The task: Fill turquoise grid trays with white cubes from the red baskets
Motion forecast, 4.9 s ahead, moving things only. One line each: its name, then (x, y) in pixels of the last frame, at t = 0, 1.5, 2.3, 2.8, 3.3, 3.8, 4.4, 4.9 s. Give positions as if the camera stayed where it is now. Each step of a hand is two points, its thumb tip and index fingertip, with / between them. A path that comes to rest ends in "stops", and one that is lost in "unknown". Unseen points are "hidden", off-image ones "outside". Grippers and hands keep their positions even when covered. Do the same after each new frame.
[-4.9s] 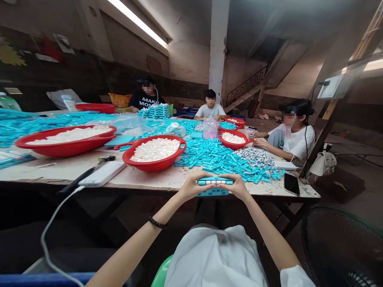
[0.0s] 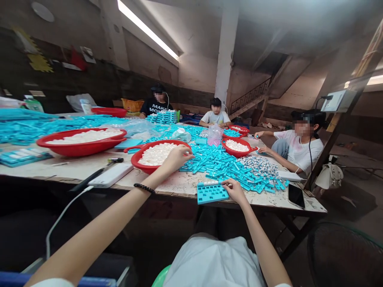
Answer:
left hand: (195, 155)/(192, 156) (223, 179)/(222, 178) (225, 179)/(223, 178) (225, 182)/(224, 183) (225, 182)/(223, 182) (225, 180)/(224, 182) (224, 180)/(223, 176) (218, 182)/(222, 181)

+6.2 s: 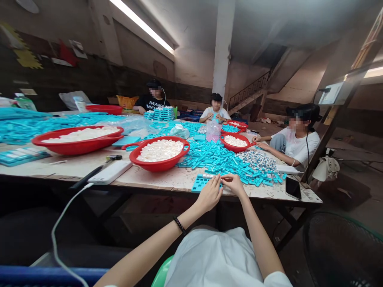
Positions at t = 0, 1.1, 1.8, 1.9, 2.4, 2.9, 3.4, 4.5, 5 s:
left hand: (223, 188)/(223, 176) (226, 194)/(224, 178) (222, 200)/(222, 180) (221, 200)/(223, 181) (221, 196)/(222, 179) (223, 196)/(220, 176) (222, 196)/(221, 177) stops

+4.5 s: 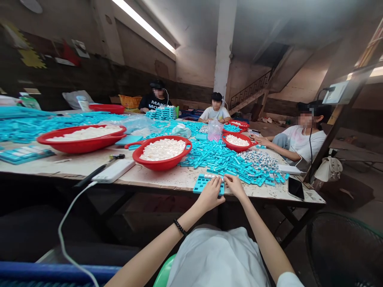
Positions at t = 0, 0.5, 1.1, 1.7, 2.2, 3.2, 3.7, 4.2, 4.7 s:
left hand: (222, 197)/(224, 179) (222, 194)/(222, 180) (207, 177)/(197, 166) (208, 170)/(209, 169) unknown

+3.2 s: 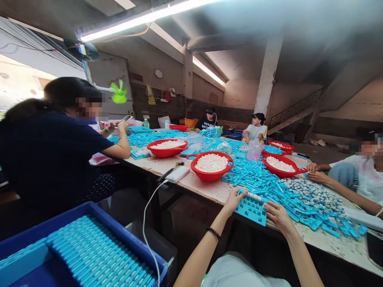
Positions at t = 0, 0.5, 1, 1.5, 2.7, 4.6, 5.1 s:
turquoise grid tray: (251, 208) (252, 208) (252, 206) (253, 204) (252, 206) hidden (253, 200)
right hand: (263, 204)/(267, 201) (264, 204)/(268, 201) (263, 202)/(266, 200) (264, 201)/(266, 201) (264, 201)/(266, 198) (318, 196)/(315, 195) (285, 185)/(283, 181)

